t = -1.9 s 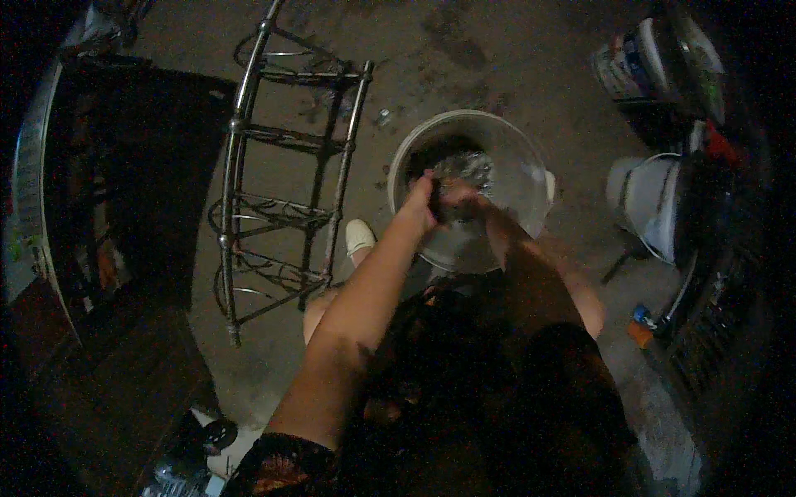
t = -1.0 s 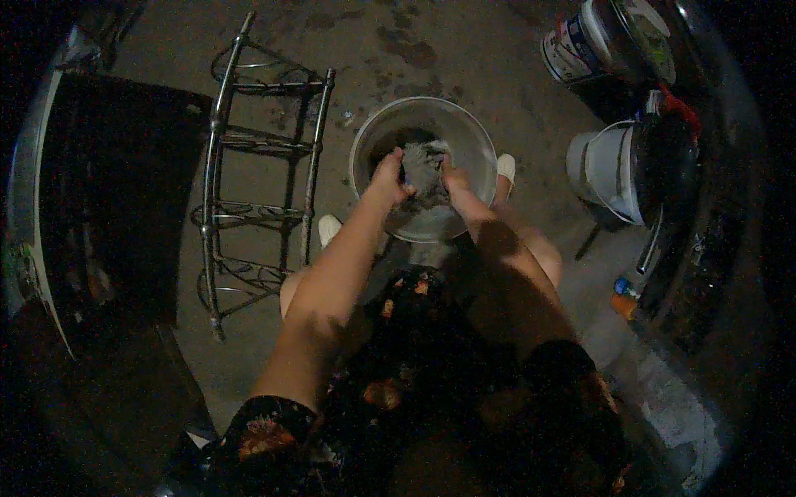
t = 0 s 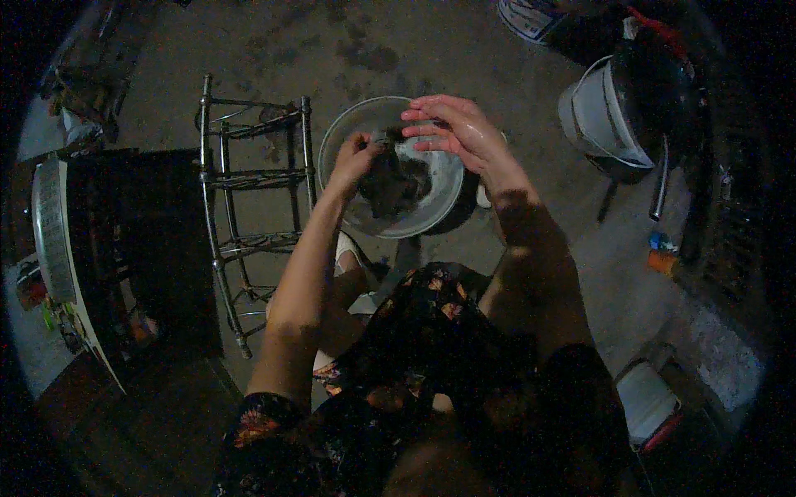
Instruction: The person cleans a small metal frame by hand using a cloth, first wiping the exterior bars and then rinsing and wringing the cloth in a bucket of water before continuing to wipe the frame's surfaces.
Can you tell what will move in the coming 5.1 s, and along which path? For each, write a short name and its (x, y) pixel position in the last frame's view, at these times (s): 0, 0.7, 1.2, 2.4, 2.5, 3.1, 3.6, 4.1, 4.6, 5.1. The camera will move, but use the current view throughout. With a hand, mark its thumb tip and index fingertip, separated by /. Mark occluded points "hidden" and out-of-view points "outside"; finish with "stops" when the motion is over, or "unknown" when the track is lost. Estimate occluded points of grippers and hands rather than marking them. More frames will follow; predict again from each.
gray cleaning cloth: (389, 176) (412, 176) (398, 180) (404, 171) (410, 168) (393, 192) (395, 171) (404, 187) (399, 181) (392, 166)
left hand: (381, 143)/(383, 138) (412, 191)/(410, 187) (396, 147)/(395, 141) (435, 200)/(435, 197) (423, 191)/(424, 188) (378, 161)/(403, 172) (380, 164)/(395, 162) (366, 164)/(374, 167) (400, 201)/(391, 160) (380, 171)/(366, 149)
right hand: (430, 104)/(417, 104) (408, 143)/(395, 131) (405, 155)/(407, 156) (424, 158)/(427, 150) (418, 158)/(422, 145) (387, 210)/(385, 194) (392, 155)/(404, 146) (419, 172)/(428, 170) (395, 179)/(407, 185) (417, 140)/(407, 155)

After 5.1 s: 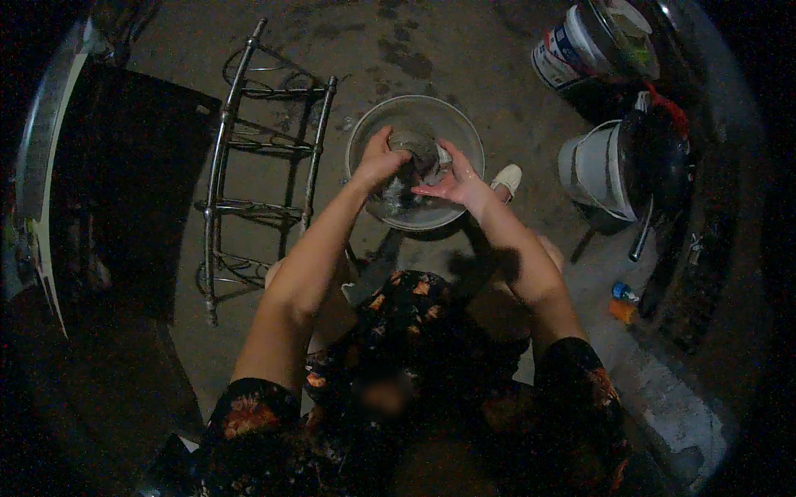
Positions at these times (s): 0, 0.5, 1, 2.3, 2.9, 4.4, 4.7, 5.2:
gray cleaning cloth: (417, 155) (423, 158) (417, 162) (425, 176) (430, 157) (436, 155) (425, 173) (427, 158)
left hand: (410, 154)/(399, 131) (398, 118)/(398, 132) (420, 143)/(409, 129) (426, 133)/(416, 137) (394, 109)/(441, 108) (429, 122)/(443, 132) (449, 153)/(435, 157) (434, 158)/(426, 154)
right hand: (445, 139)/(428, 151) (442, 147)/(426, 151) (406, 189)/(416, 162) (417, 174)/(420, 166) (451, 146)/(412, 160) (448, 150)/(442, 166) (409, 183)/(411, 194) (401, 183)/(404, 168)

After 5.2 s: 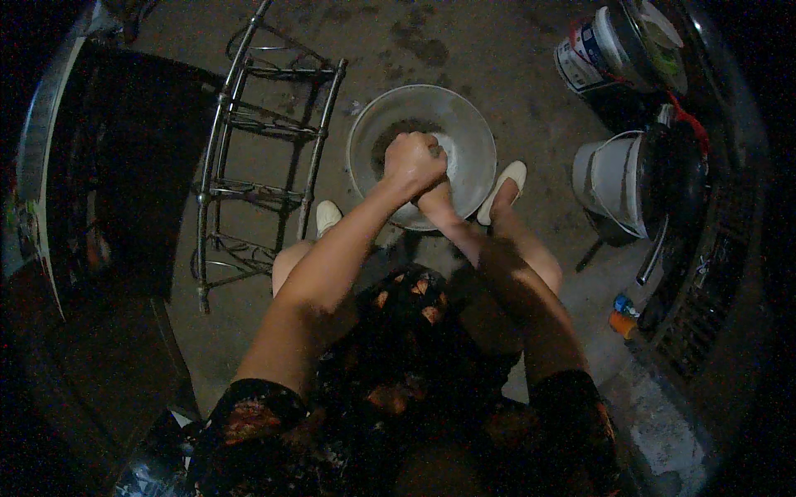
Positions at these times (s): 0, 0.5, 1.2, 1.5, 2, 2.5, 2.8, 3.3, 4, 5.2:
gray cleaning cloth: (434, 152) (416, 167) (396, 88) (378, 99) (329, 77) (269, 127) (221, 156) (125, 290) (202, 286) (215, 356)
translucent white plastic bucket: (422, 157) (422, 157) (479, 135) stops
left hand: (440, 154)/(432, 148) (413, 102)/(406, 115) (342, 50)/(355, 61) (326, 68)/(342, 73) (361, 87)/(323, 52) (248, 168)/(227, 135) (179, 202)/(164, 175) (72, 354)/(66, 321) (174, 311)/(177, 293) (162, 260)/(144, 263)
right hand: (404, 175)/(409, 159) (404, 195)/(416, 168) (471, 177)/(485, 174) (460, 187)/(468, 175) (372, 58)/(350, 57) (319, 72)/(305, 71) (284, 102)/(282, 86) (138, 150)/(122, 142) (196, 241)/(180, 218) (172, 302)/(157, 290)

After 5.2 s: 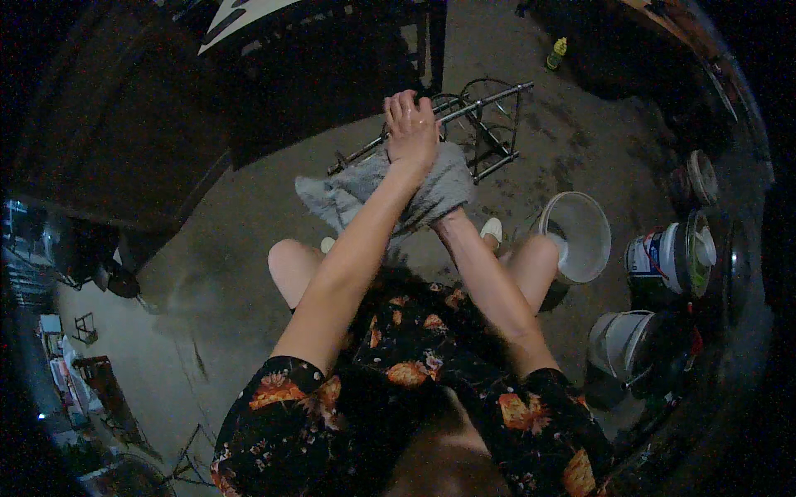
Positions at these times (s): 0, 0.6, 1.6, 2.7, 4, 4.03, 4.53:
gray cleaning cloth: (379, 193) (444, 211) (459, 200) (444, 195) (472, 80) (473, 82) (499, 90)
chrome metal corner rack: (448, 134) (452, 135) (426, 110) (427, 125) (429, 169) stops
left hand: (453, 118)/(432, 105) (472, 149)/(472, 153) (373, 96)/(368, 102) (365, 187)/(379, 197) (383, 21)/(389, 35) (386, 21)/(390, 35) (408, 55)/(389, 64)
right hand: (451, 135)/(425, 121) (456, 160)/(453, 161) (460, 167)/(463, 185) (475, 147)/(445, 147) (582, 61)/(569, 40) (577, 66)/(567, 41) (591, 64)/(568, 70)

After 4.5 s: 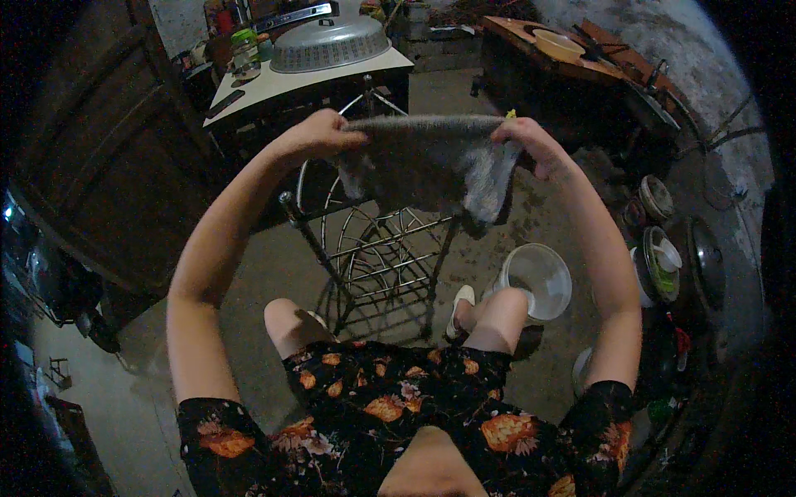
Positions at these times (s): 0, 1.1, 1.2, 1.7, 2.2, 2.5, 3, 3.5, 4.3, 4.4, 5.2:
gray cleaning cloth: (429, 162) (339, 215) (352, 213) (325, 205) (436, 165) (399, 180) (387, 195) (318, 194) (295, 207) (303, 210) (431, 209)
chrome metal corner rack: (377, 230) (378, 202) (384, 204) (384, 204) (377, 209) (380, 211) (376, 213) (369, 210) (374, 203) (372, 203) (358, 211)
left hand: (358, 142)/(344, 150) (311, 232)/(297, 208) (312, 237)/(301, 210) (281, 225)/(292, 212) (318, 213)/(303, 210) (306, 207)/(298, 212) (294, 217)/(303, 212) (269, 220)/(309, 206) (284, 221)/(303, 201) (288, 219)/(305, 202) (244, 274)/(268, 242)
right hand: (499, 123)/(484, 133) (338, 224)/(314, 202) (365, 218)/(342, 199) (336, 226)/(316, 206) (453, 184)/(438, 165) (390, 207)/(386, 182) (416, 204)/(396, 190) (323, 222)/(322, 193) (311, 215)/(303, 186) (318, 216)/(309, 189) (461, 185)/(426, 170)

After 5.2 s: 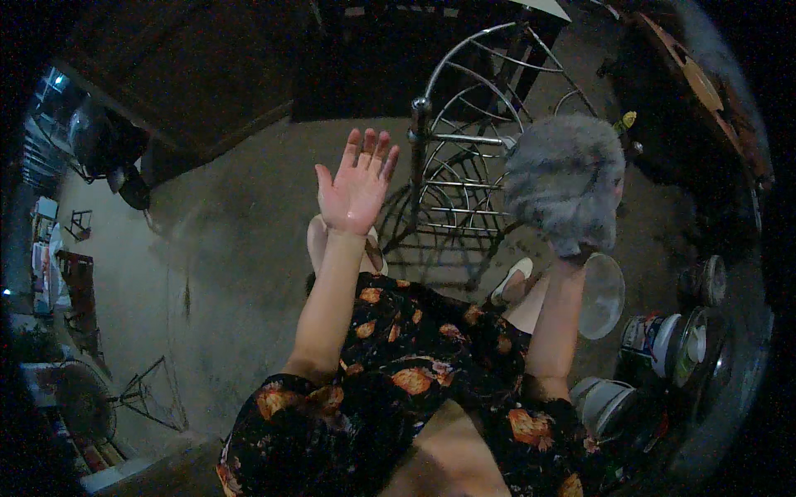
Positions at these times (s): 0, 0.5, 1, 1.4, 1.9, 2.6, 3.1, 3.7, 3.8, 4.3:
gray cleaning cloth: (563, 181) (377, 208) (426, 159) (421, 141) (419, 144) (418, 162) (408, 151) (388, 207) (400, 175) (406, 186)
chrome metal corner rack: (485, 143) (485, 143) (507, 146) (504, 151) (503, 153) (499, 152) (489, 149) (492, 154) (502, 154) (502, 144)
left hand: (321, 160)/(362, 134) (346, 202)/(371, 188) (440, 170)/(427, 156) (430, 147)/(421, 131) (422, 155)/(418, 140) (418, 163)/(411, 148) (414, 162)/(412, 135) (383, 207)/(384, 199) (392, 186)/(396, 177) (388, 176)/(397, 175)
right hand: (607, 178)/(574, 137) (460, 190)/(465, 155) (433, 125)/(432, 114) (428, 124)/(430, 111) (426, 121)/(425, 112) (418, 123)/(415, 113) (417, 119)/(418, 107) (415, 120)/(415, 109) (427, 121)/(426, 111) (421, 122)/(422, 112)

